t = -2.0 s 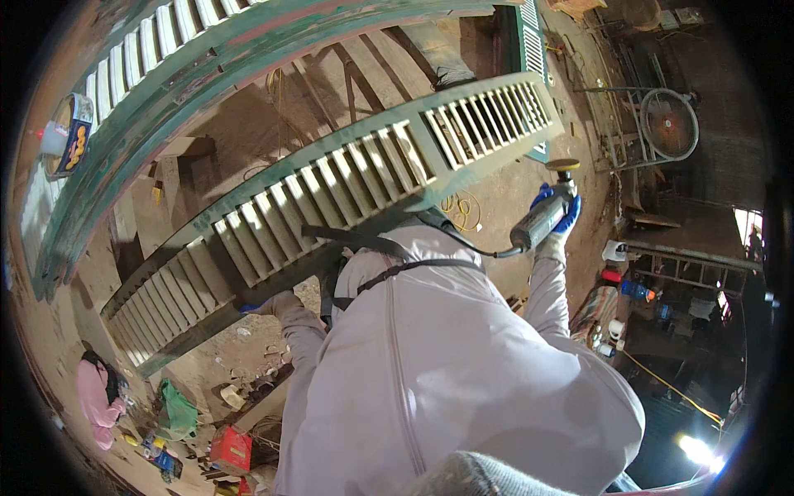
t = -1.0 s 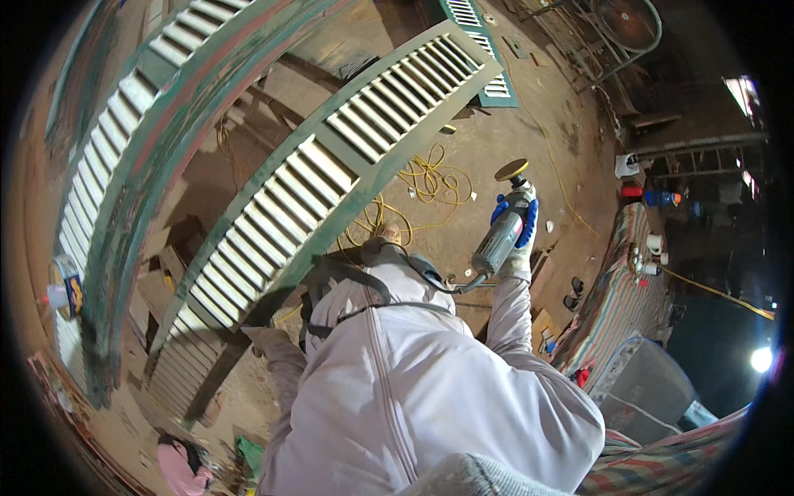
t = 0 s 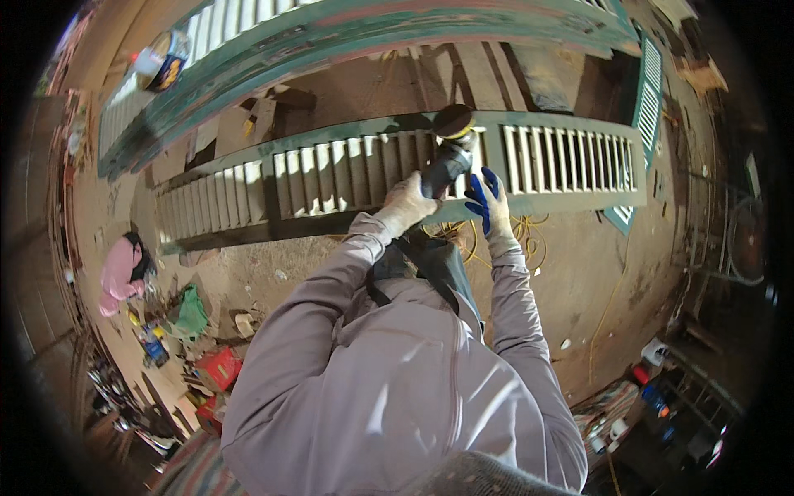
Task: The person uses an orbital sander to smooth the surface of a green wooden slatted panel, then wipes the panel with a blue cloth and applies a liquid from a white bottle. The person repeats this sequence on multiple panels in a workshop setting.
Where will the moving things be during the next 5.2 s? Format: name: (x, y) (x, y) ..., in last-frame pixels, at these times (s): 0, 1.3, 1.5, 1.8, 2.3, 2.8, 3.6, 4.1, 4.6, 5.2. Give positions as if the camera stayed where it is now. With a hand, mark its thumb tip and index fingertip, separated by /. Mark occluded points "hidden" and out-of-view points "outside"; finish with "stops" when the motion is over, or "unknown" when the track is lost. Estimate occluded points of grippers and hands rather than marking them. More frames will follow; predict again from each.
grey angle sander with yellow disc: (447, 164) (383, 163) stops
open blue-labelled tin of brown filler: (166, 60) (171, 44) (167, 49) (175, 50) (180, 57) (252, 68) (511, 167) (526, 148) (546, 151) (562, 150)
white glue bottle with red nozzle: (146, 62) (148, 47) (144, 52) (154, 54) (159, 55) (225, 65) (523, 156) (538, 135) (553, 139) (568, 133)
left hand: (439, 205)/(424, 184) (152, 62)/(147, 69) (160, 55)/(156, 60) (170, 64)/(160, 79) (171, 64)/(172, 65) (220, 88)/(214, 79) (480, 165)/(474, 151) (511, 162)/(490, 141) (530, 164)/(504, 139) (551, 139)/(530, 120)
right hand: (477, 180)/(483, 171) (461, 307)/(462, 314) (453, 300)/(456, 306) (456, 302)/(456, 306) (446, 307)/(450, 312) (465, 312)/(466, 317) (535, 347)/(532, 350) (555, 311)/(552, 312) (589, 239)/(587, 244) (602, 230)/(601, 233)

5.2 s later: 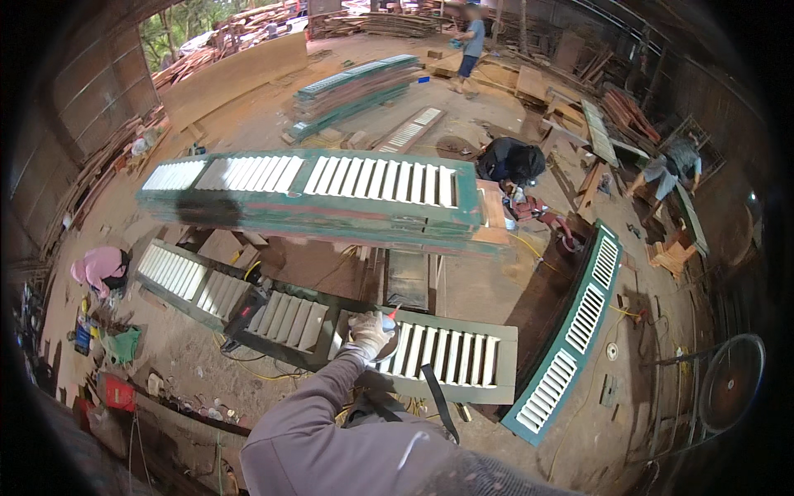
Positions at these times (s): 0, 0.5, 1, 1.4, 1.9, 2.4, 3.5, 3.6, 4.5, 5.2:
white glue bottle with red nozzle: (386, 324) (387, 335) (447, 378) (487, 405) (487, 433) (519, 443) (551, 448) (552, 448) (551, 435) (537, 416)
left hand: (392, 333)/(375, 315) (398, 347)/(378, 326) (440, 390)/(432, 353) (370, 337)/(363, 325) (382, 335)/(381, 326) (413, 323)/(407, 318) (507, 368)/(507, 340) (510, 363)/(508, 336) (512, 363)/(499, 338) (516, 371)/(511, 344)
right hand: (468, 432)/(472, 436) (470, 430)/(484, 422) (434, 390)/(451, 368) (470, 405)/(489, 398) (471, 430)/(491, 428) (505, 443)/(521, 439) (539, 448)/(552, 444) (540, 447)/(552, 443) (538, 438)/(550, 433) (527, 419)/(541, 411)

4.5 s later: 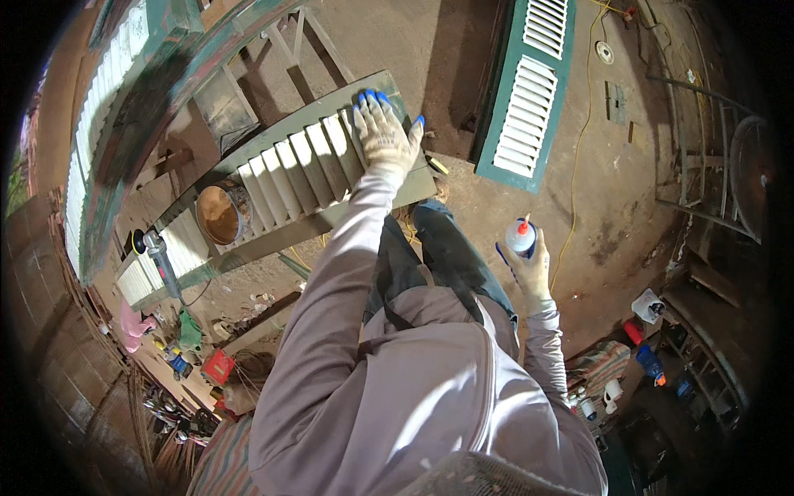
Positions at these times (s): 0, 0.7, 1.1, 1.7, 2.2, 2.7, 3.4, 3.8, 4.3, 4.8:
white glue bottle with red nozzle: (521, 236) (490, 206) (442, 134) (410, 124) (413, 122) (405, 120) (428, 115) (415, 118) (428, 116) (419, 117)
left hand: (420, 125)/(378, 98) (431, 135)/(403, 98) (399, 185)/(375, 150) (381, 189)/(363, 162) stops
right hand: (500, 246)/(521, 228) (471, 217)/(496, 194) (430, 152)/(454, 124) (401, 140)/(423, 113) (402, 136)/(427, 114) (398, 134)/(417, 109) (417, 128)/(441, 101) (405, 130)/(427, 106) (418, 125)/(443, 104) (406, 129)/(432, 105)

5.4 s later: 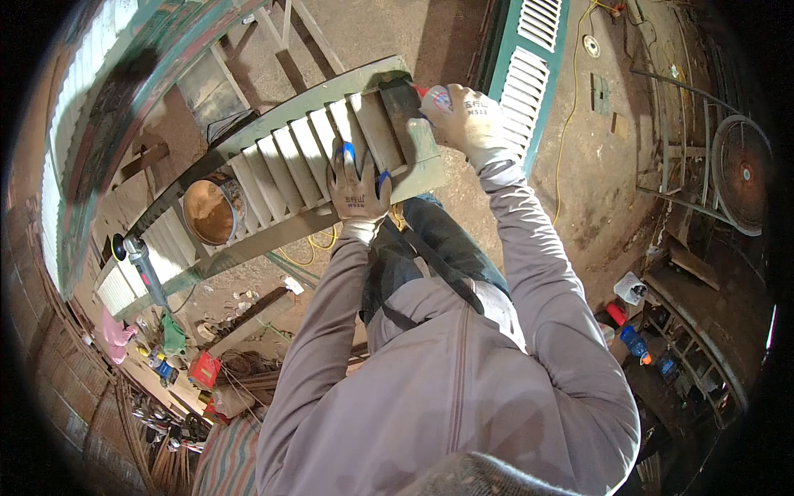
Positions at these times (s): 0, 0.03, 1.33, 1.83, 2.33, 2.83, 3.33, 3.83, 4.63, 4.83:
white glue bottle with red nozzle: (437, 100) (441, 99) (395, 99) (373, 166) (310, 201) (263, 238) (263, 252) (255, 244) (254, 234) (260, 234)
left hand: (388, 176)/(369, 151) (388, 175)/(369, 149) (394, 165)/(372, 140) (375, 165)/(346, 135) (301, 178)/(262, 163) (258, 212)/(233, 217) (279, 246)/(249, 249) (274, 239)/(239, 235) (270, 237)/(238, 222) (274, 240)/(244, 227)
right hand: (427, 113)/(453, 91) (430, 109)/(457, 88) (386, 103)/(396, 85) (375, 181)/(376, 149) (308, 189)/(306, 155) (323, 195)/(314, 159) (329, 222)/(328, 181) (329, 222)/(324, 182) (264, 234)/(222, 217) (274, 233)/(228, 213)

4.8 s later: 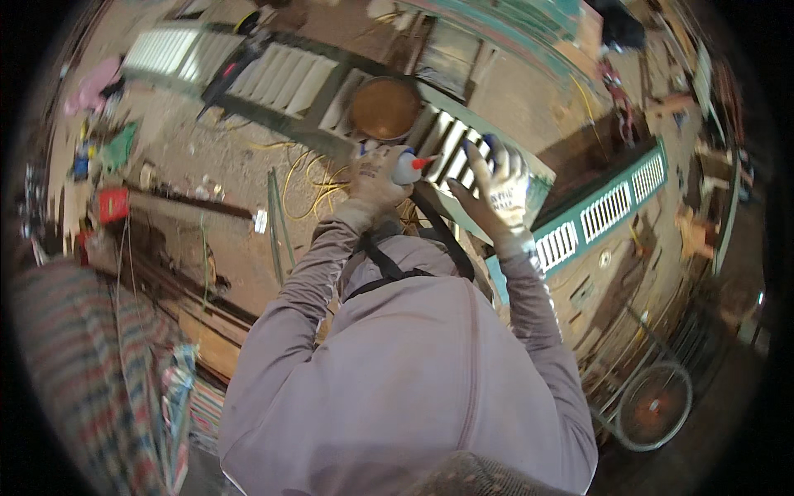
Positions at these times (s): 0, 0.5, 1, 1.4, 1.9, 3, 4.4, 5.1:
white glue bottle with red nozzle: (407, 167) (361, 197) (355, 179) (348, 220) (337, 305) (315, 294) (401, 343) (374, 385)
small reddish-brown sandpaper piece: hidden hidden hidden hidden hidden (307, 274) (432, 314) (439, 400)
left hand: (410, 182)/(404, 151) (370, 207)/(353, 186) (366, 186)/(344, 173) (362, 219)/(336, 214) (348, 299)/(331, 304) (315, 282)/(310, 281) (419, 359)/(415, 330) (380, 401)/(377, 374)
right hand: (455, 183)/(470, 143) (437, 211)/(444, 178) (399, 199)/(387, 167) (406, 221)/(394, 193) (402, 203)/(385, 175) (451, 153)/(460, 132) (450, 320)/(444, 289) (463, 401)/(447, 404)

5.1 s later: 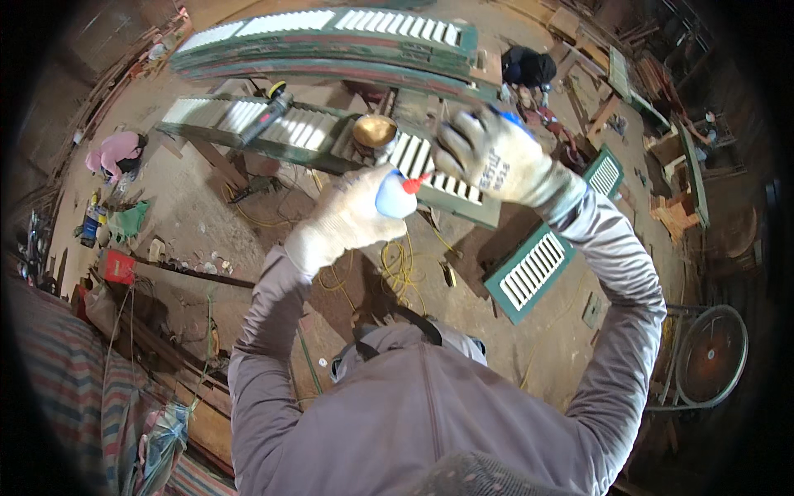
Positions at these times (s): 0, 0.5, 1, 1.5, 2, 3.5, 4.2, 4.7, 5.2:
white glue bottle with red nozzle: (396, 195) (383, 195) (392, 195) (409, 262) (423, 301) (411, 314) (405, 279) (417, 269) (414, 285)
small reddish-brown sandpaper piece: (444, 161) (447, 237) (443, 181) (447, 269) (434, 273) hidden (454, 247) (459, 258) (462, 309)
left hand: (404, 228)/(397, 182) (387, 198)/(384, 168) (406, 220)/(394, 173) (430, 282)/(429, 243) (430, 309)/(431, 280) (417, 320)/(420, 303) (420, 280)/(423, 264) (428, 268)/(428, 256) (416, 304)/(425, 288)
right hand: (463, 164)/(446, 145) (428, 211)/(424, 217) (456, 183)/(445, 166) (441, 246)/(434, 230) (453, 287)/(448, 278) (445, 301)/(439, 285) (464, 250)/(439, 218) (471, 256)/(448, 223) (448, 304)/(451, 301)

